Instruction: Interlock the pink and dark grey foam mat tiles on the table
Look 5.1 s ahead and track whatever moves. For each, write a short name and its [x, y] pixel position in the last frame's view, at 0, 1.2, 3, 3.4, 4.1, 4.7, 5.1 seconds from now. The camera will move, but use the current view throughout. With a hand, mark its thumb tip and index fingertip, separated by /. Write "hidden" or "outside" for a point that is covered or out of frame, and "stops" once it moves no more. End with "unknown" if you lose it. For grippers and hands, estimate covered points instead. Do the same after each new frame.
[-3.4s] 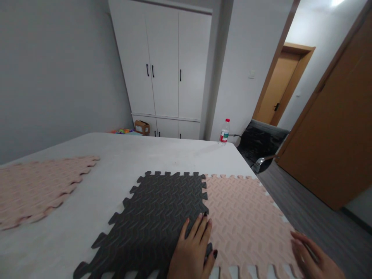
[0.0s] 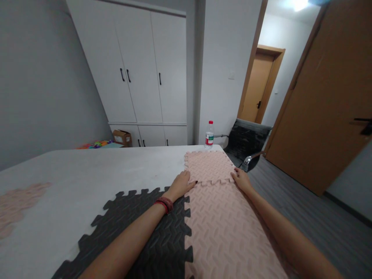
pink foam mat tile: [14, 208] [14, 208] [151, 172] [153, 170] stops
left hand: [196, 181]/[192, 178] [215, 195]/[213, 182] [118, 190]/[117, 189] [125, 187]/[124, 187] [124, 187]/[126, 182] [156, 180]/[159, 172] [161, 183]/[163, 172]
right hand: [233, 173]/[234, 168] [216, 179]/[222, 168] [182, 171]/[185, 168] [181, 177]/[184, 166] [177, 182]/[182, 171] [177, 181]/[183, 171] [163, 184]/[171, 170]

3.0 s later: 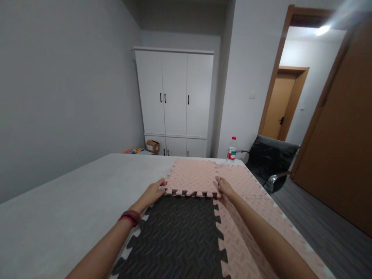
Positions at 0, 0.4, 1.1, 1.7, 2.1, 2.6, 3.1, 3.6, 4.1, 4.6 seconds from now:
left hand: [167, 187]/[165, 187] [169, 186]/[168, 186] [168, 187]/[168, 183] [190, 185]/[191, 178] [194, 188]/[194, 179] [194, 193]/[194, 180] [212, 173]/[211, 167] [214, 171]/[213, 166] [215, 170]/[214, 165] [218, 174]/[216, 167]
right hand: [213, 179]/[214, 177] [211, 185]/[213, 176] [207, 189]/[211, 180] [208, 188]/[211, 181] [197, 189]/[201, 178] [221, 187]/[221, 179] [252, 190]/[253, 183] stops

